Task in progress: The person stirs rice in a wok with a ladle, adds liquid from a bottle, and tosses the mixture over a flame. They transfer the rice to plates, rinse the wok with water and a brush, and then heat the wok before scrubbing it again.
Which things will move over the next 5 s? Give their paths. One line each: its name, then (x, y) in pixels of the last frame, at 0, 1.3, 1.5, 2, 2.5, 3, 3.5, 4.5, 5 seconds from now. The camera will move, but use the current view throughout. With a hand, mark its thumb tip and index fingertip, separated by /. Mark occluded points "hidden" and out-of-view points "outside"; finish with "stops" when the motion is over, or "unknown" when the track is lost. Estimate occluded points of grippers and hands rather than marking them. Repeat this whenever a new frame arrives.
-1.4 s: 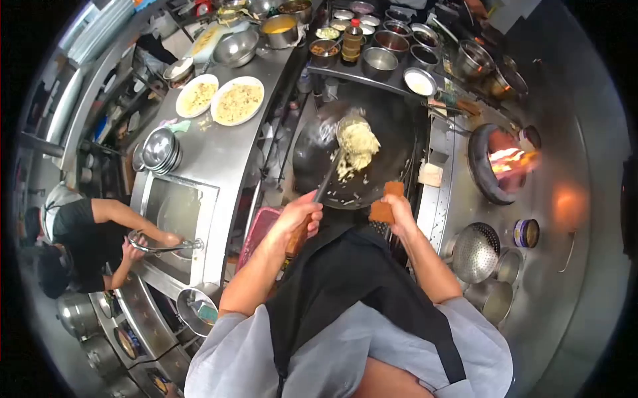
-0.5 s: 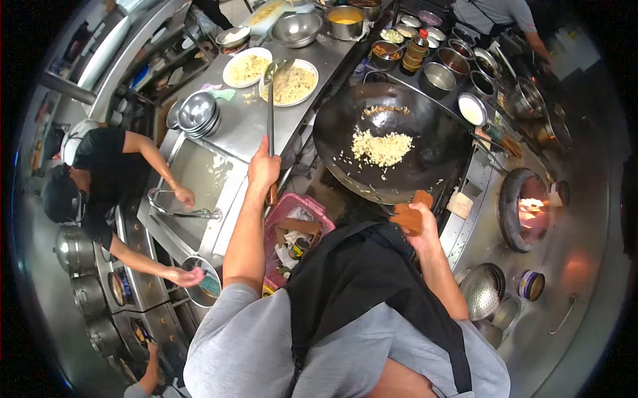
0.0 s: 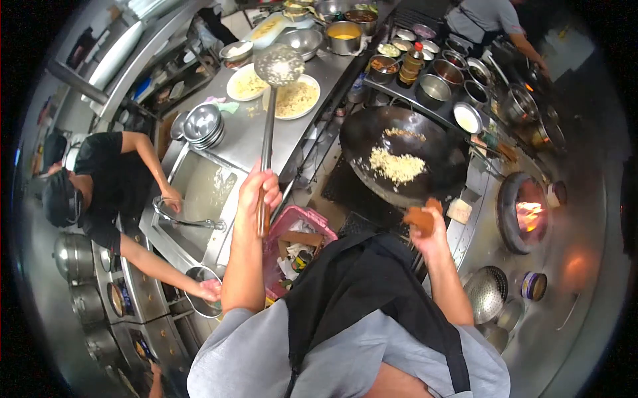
black two-handled wok: (404, 157) (399, 162) (403, 160) (408, 162) (411, 173) (407, 182) (426, 180) (526, 222) (520, 196)
long steel ladle with wooden grip: (270, 129) (269, 128) (243, 109) (248, 107) (349, 199) (356, 204) (342, 151) (421, 86) (532, 143)
orange-brown cloth: (422, 217) (415, 224) (417, 222) (418, 218) (412, 232) (405, 246) (436, 252) (510, 241) (499, 194)
left hand: (270, 172)/(272, 153) (273, 162)/(266, 144) (251, 131)/(240, 115) (263, 143)/(247, 124) (318, 245)/(321, 220) (352, 234)/(354, 211) (325, 201)/(325, 172) (409, 128)/(407, 122) (493, 149)/(498, 139)
right hand: (424, 204)/(419, 204) (416, 213)/(411, 213) (419, 211)/(414, 211) (419, 208)/(413, 208) (414, 223)/(408, 223) (402, 242)/(403, 236) (439, 244)/(435, 242) (520, 237)/(516, 229) (510, 192)/(508, 189)

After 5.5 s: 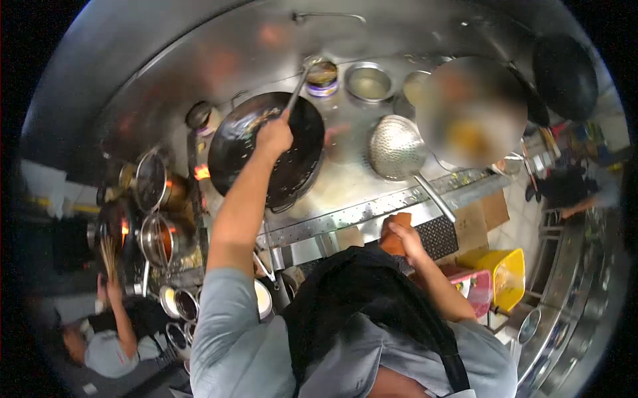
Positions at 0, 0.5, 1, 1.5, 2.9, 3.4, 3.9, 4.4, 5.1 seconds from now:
long steel ladle with wooden grip: (294, 99) (322, 91) (381, 104) (397, 108) (219, 217) (257, 131) (351, 35) (324, 52) (381, 100)
orange-brown cloth: (395, 234) (445, 261) (470, 260) (465, 268) (352, 238) stops
steel swivel faucet spout: (331, 16) (331, 16) (331, 16) (331, 16) (331, 16) (331, 16) (331, 16) (341, 25) (330, 19)
left hand: (285, 128)/(284, 113) (312, 112)/(307, 104) (391, 137)/(374, 123) (392, 119)/(391, 121) (248, 286)/(224, 264) (296, 219)/(268, 194) (324, 69)/(321, 46) (291, 103)/(294, 71) (387, 129)/(382, 123)
right hand: (393, 224)/(388, 223) (450, 248)/(444, 249) (472, 248)/(465, 250) (464, 261)/(459, 259) (354, 234)/(347, 238) (360, 233)/(355, 233) (426, 280)/(423, 283) (436, 250)/(436, 251) (470, 284)/(468, 288)

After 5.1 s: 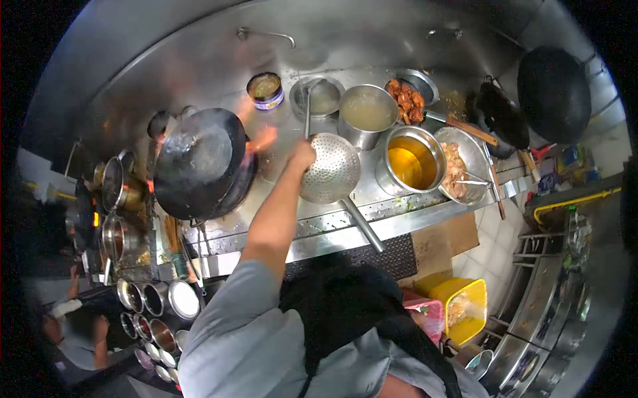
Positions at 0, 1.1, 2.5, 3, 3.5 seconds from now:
long steel ladle with wooden grip: (308, 117) (160, 241) (326, 117) (239, 148) (142, 222)
left hand: (311, 149)/(309, 142) (155, 271)/(159, 263) (336, 126)/(335, 127) (240, 165)/(240, 167) (146, 249)/(152, 230)
right hand: (409, 317)/(407, 320) (199, 242)/(198, 236) (399, 321)/(403, 315) (331, 259)/(331, 249) (176, 267)/(174, 256)

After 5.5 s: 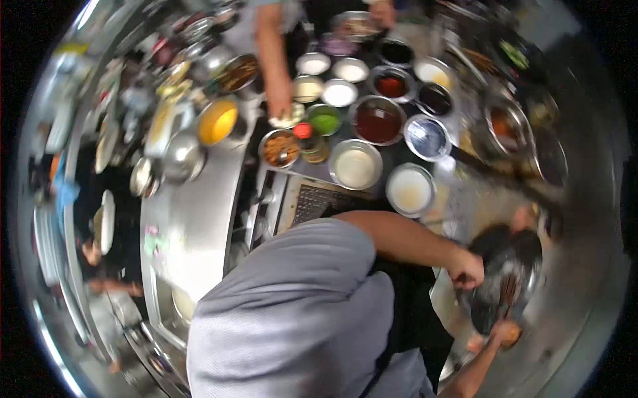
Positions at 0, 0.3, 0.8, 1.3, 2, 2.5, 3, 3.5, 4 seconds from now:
long steel ladle with wooden grip: hidden (514, 270) (508, 295) (510, 288) (514, 265) (515, 253) (514, 259) (517, 271) (453, 391)
bamboo wok brush with green handle: (506, 298) (519, 302) (508, 298) (506, 292) (501, 311) (524, 307) (505, 313) (515, 326) (395, 397)
left hand: (472, 285)/(470, 283) (479, 275)/(495, 261) (479, 279)/(479, 283) (481, 276)/(481, 280) (481, 219)/(492, 221) (494, 195)/(495, 194) (486, 209)/(493, 208) (479, 223)/(480, 220) (430, 356)/(442, 355)
right hand: (499, 311)/(505, 307) (506, 320)/(517, 318) (496, 313)/(505, 311) (496, 313)/(506, 311) (492, 323)/(502, 321) (500, 323)/(505, 325) (491, 322)/(498, 325) (488, 339)/(494, 343) (373, 392)/(375, 395)

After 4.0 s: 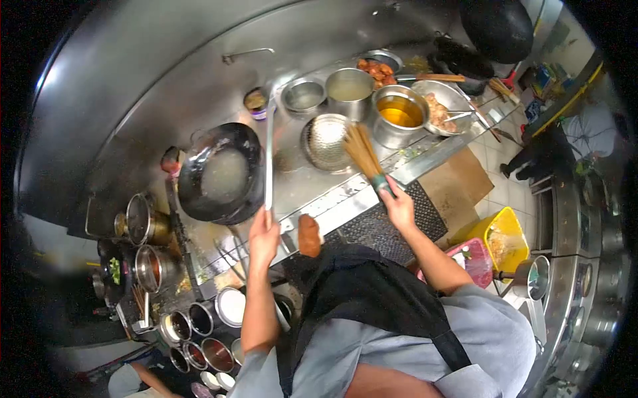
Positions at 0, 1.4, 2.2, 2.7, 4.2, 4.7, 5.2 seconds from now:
long steel ladle with wooden grip: (269, 164) (402, 124) stops
bamboo wok brush with green handle: (367, 161) (201, 187) (243, 174) (237, 205) (173, 167) (178, 162) (194, 263)
left hand: (277, 221)/(270, 205) (191, 199)/(189, 192) (222, 187)/(217, 176) (210, 210)/(210, 193) (162, 184)/(156, 177) (173, 184)/(163, 180) (203, 298)/(188, 293)
right hand: (381, 191)/(386, 178) (224, 224)/(225, 217) (228, 217)/(229, 216) (230, 214)/(229, 210) (230, 216)/(229, 208) (237, 212)/(239, 214) (235, 231)/(238, 225)

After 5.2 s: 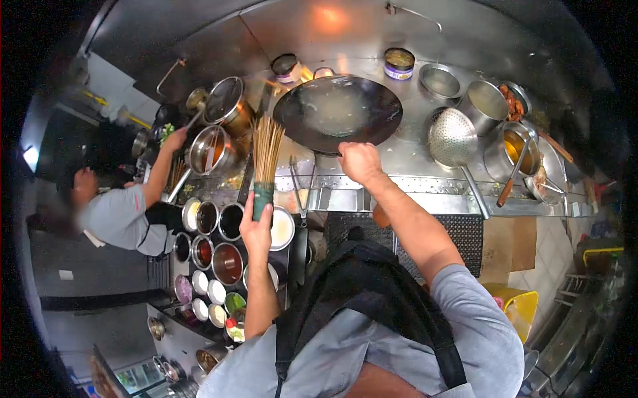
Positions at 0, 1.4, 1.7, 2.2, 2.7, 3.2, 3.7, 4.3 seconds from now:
long steel ladle with wooden grip: (518, 164) (518, 164) (518, 164) (520, 158) (485, 154) (453, 103) (447, 104) (458, 96)
bamboo wok brush with green handle: (265, 167) (286, 172) (283, 160) (284, 171) stops
left hand: (269, 205)/(254, 191) (291, 185)/(282, 174) (291, 170)/(290, 160) (330, 151)/(328, 138) (339, 175)/(340, 165) (345, 208)/(343, 200) (349, 209)/(349, 201) (340, 206)/(340, 199)
right hand: (341, 160)/(347, 156) (327, 136)/(337, 140) (321, 149)/(325, 148) (490, 165)/(502, 165) (476, 157)/(476, 153) (456, 112)/(455, 114) (466, 131)/(464, 128) (468, 96)/(468, 97)

